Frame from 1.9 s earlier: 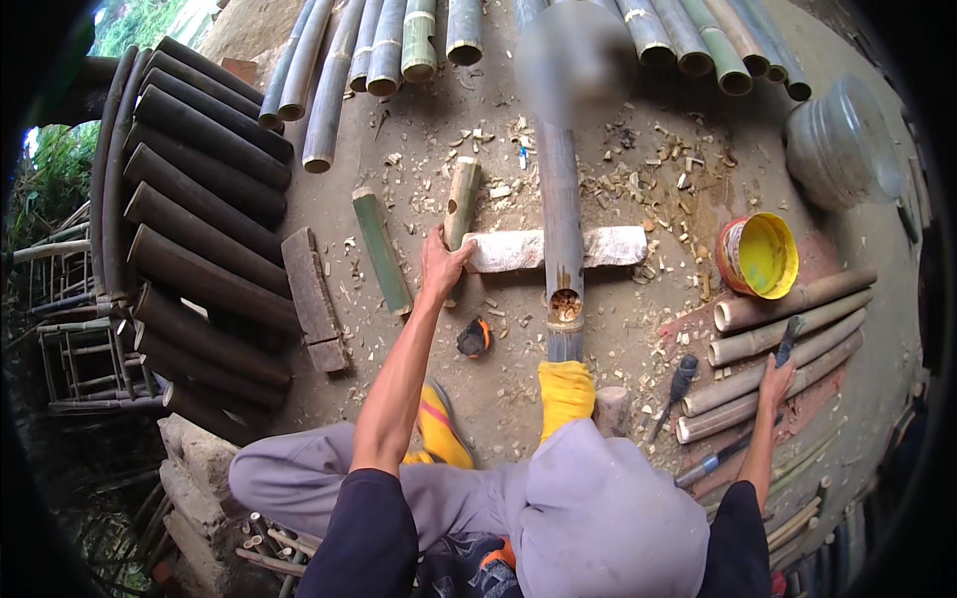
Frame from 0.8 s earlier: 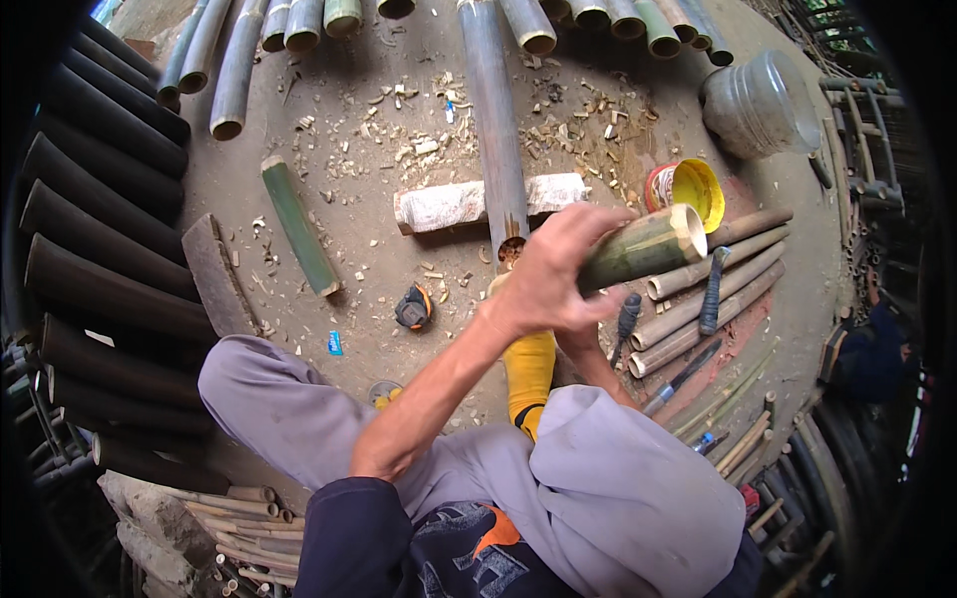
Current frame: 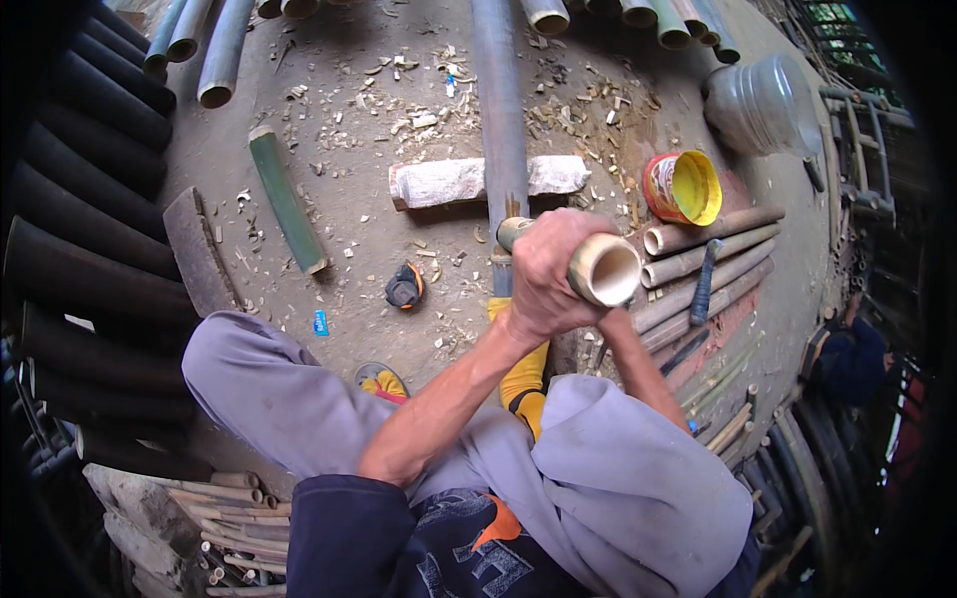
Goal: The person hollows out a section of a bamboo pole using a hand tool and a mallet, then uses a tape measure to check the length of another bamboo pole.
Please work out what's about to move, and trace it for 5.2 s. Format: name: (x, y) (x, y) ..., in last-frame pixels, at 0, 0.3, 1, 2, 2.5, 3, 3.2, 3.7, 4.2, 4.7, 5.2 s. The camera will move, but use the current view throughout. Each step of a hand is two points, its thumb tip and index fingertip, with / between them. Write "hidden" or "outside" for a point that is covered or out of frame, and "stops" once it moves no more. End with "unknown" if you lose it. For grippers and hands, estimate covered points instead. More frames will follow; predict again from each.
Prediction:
thick wooden log mallet: hidden hidden hidden hidden (717, 299) (756, 298) (649, 278) (659, 305) (537, 366) (522, 380) (526, 362)
left hand: (626, 282)/(616, 247) (632, 284)/(625, 242) (630, 280)/(623, 246) (638, 275)/(626, 238) (625, 272)/(622, 231) (620, 275)/(618, 235) (628, 278)/(624, 239) (615, 280)/(609, 238) (595, 268)/(594, 234) (595, 236)/(590, 223) (605, 243)/(601, 236)
right hand: (544, 260)/(544, 226) (677, 266)/(679, 176) (635, 261)/(625, 192) (690, 401)/(764, 365) (677, 381)/(753, 291) (676, 385)/(776, 309) (643, 354)/(705, 284) (623, 379)/(707, 316) (534, 407)/(571, 367) (516, 406)/(556, 378) (520, 403)/(556, 378)

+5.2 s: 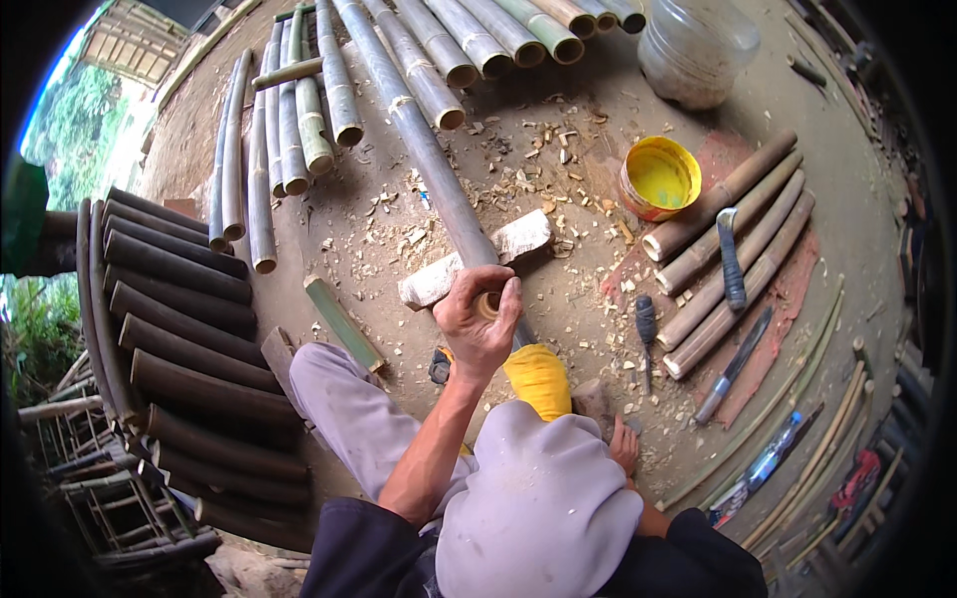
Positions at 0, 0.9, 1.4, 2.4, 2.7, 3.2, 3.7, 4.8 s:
short green bamboo tube with two holes: (487, 306) (492, 298) (491, 298) (515, 308) (505, 306) (490, 311) (478, 307) (481, 305)
thick wooden log mallet: (595, 407) hidden hidden (581, 392) stops
left hand: (510, 283)/(505, 278) (527, 269)/(521, 266) (530, 268)/(526, 262) (478, 292)/(506, 278) (522, 298)/(519, 287) (505, 284)/(529, 292) (490, 290)/(518, 294) (396, 319)/(421, 300)
right hand: (591, 447)/(620, 414) (577, 398)/(592, 346) (568, 382)/(576, 331) (534, 314)/(529, 285) (486, 311)/(484, 318) (492, 304)/(490, 311) (461, 302)/(471, 314) (590, 265)/(566, 265)

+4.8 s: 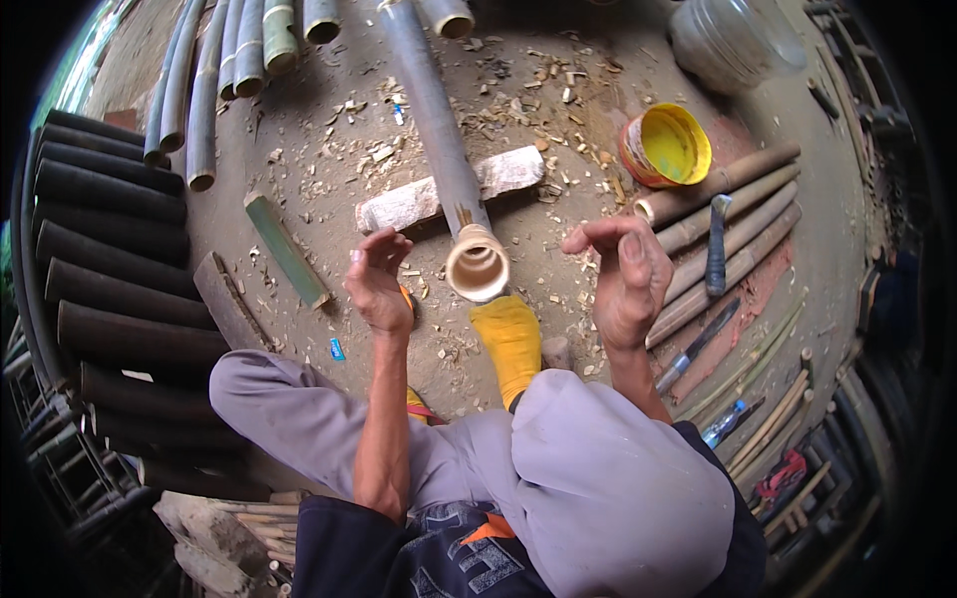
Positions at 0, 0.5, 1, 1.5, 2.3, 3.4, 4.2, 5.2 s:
short green bamboo tube with two holes: (477, 257) (477, 257) (487, 262) (492, 249) (503, 266) (349, 257) stops
curved knife with black wrapped handle: (716, 247) (716, 247) (716, 247) (716, 247) (716, 247) (721, 247) (532, 273) (525, 257)
left hand: (357, 255)/(387, 233) (437, 302)/(419, 262) (521, 274)/(511, 248) (524, 266)/(507, 246) (531, 283)/(515, 251) (406, 233)/(383, 209) (524, 263)/(520, 278) (517, 242)/(530, 257)
right hand: (629, 241)/(591, 229) (549, 253)/(529, 230) (461, 281)/(464, 274) (461, 250)/(462, 252) (474, 271)/(470, 278) (710, 271)/(725, 264) (556, 306)/(558, 274) (566, 290)/(566, 259)

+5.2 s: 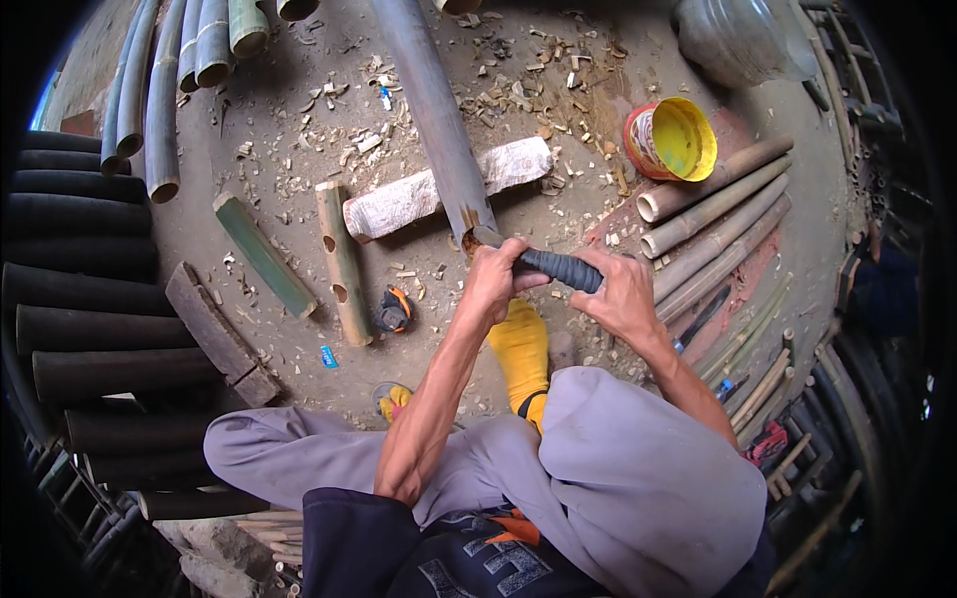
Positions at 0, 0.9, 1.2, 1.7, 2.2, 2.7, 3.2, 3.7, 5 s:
short green bamboo tube with two holes: (341, 265) (341, 265) (341, 265) (341, 265) (339, 253) (421, 281) (505, 258) (524, 311) (507, 280)
curved knife with black wrapped handle: (538, 262) (519, 256) (512, 257) (673, 264) (709, 245) (708, 257) stops
left hand: (522, 239)/(535, 254) (488, 243)/(514, 237) (482, 244)/(505, 233) (425, 289)/(424, 277) (357, 263)/(317, 242) (413, 265)/(434, 226) (570, 272)/(540, 214) (608, 367)/(598, 348) (543, 314)/(526, 232)
right hand: (577, 292)/(576, 259) (566, 256)/(561, 240) (556, 251)/(547, 235) (663, 290)/(681, 272) (692, 266)/(715, 264) (485, 365)/(469, 299) (490, 271)/(495, 223) (506, 264)/(501, 228) (579, 238)/(573, 130)

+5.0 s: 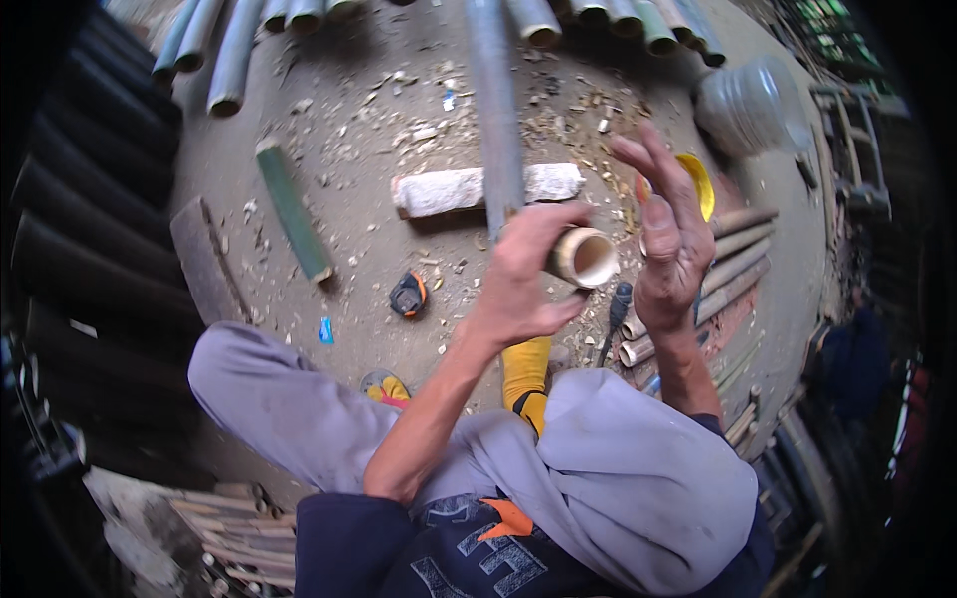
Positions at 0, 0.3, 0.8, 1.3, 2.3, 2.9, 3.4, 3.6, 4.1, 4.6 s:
short green bamboo tube with two holes: (561, 251) (561, 253) (558, 246) (555, 255) (546, 253) (541, 258) (555, 262) (562, 273) (560, 235) (531, 258)
thick wooden log mallet: (561, 359) (561, 359) (541, 384) (557, 366) (720, 263) (570, 346) stops
left hand: (581, 290)/(585, 213) (567, 303)/(553, 208) (584, 294)/(574, 252) (593, 291)/(593, 261) (596, 283)/(592, 240) (501, 218)/(530, 205) (543, 254)/(543, 239) (549, 253)/(552, 250) (548, 245)/(542, 240) (528, 239)/(522, 225)
right hand: (649, 197)/(647, 135) (570, 354)/(599, 323) (552, 436)/(582, 403) (551, 393)/(575, 355) (647, 352)/(736, 244) (597, 304)/(614, 268) (554, 258)/(558, 273) (566, 271)/(568, 289) (565, 216)/(573, 250) (542, 258)/(557, 276)

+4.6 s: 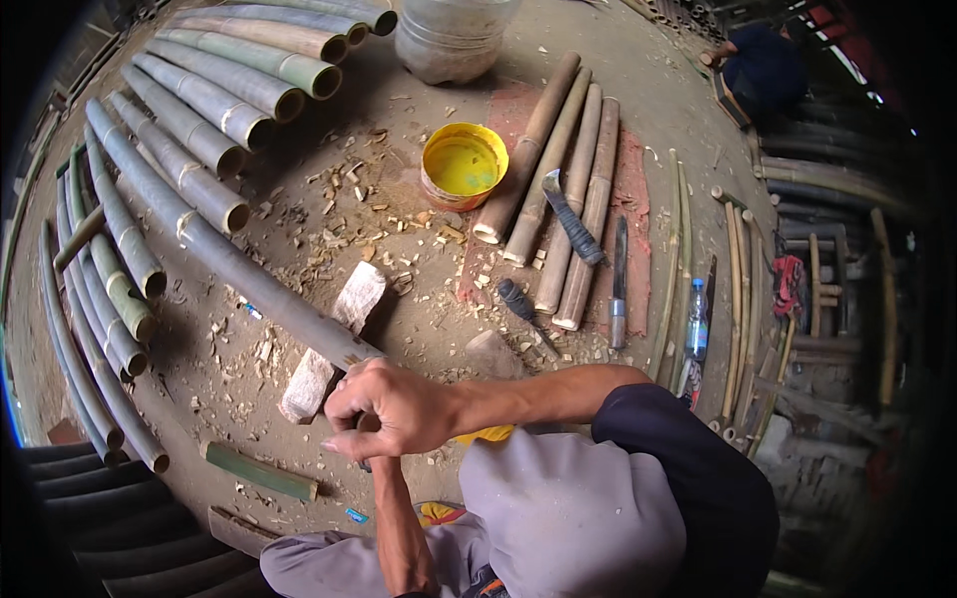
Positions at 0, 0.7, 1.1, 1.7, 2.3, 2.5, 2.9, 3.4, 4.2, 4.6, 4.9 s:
short green bamboo tube with two holes: (363, 411) (544, 279) (631, 235) (614, 266) stops
curved knife with black wrapped handle: (570, 218) (570, 218) (570, 218) (570, 218) (556, 227) (553, 230) (561, 216) stops
small yellow and orange bucket: (464, 166) (464, 166) (464, 166) (464, 166) (464, 166) (464, 166) (464, 166) (464, 166) (462, 167) (425, 195) (387, 220)
left hand: (364, 381)/(357, 368) (409, 326)/(400, 308) (291, 378)/(290, 365) (297, 384)/(296, 377) (290, 420)/(286, 412) (299, 405)/(296, 395) (319, 373)/(317, 364) (340, 371)/(337, 359) (349, 386)/(345, 375) stops
right hand: (338, 442)/(368, 432) (536, 329)/(552, 302) (616, 267)/(648, 247) (599, 288)/(628, 273) (565, 238)/(566, 201) (531, 243)/(536, 217) (531, 241)/(547, 219) (511, 259)/(516, 238) (479, 192)/(486, 187) (455, 223)/(455, 213) (425, 244)/(428, 225)

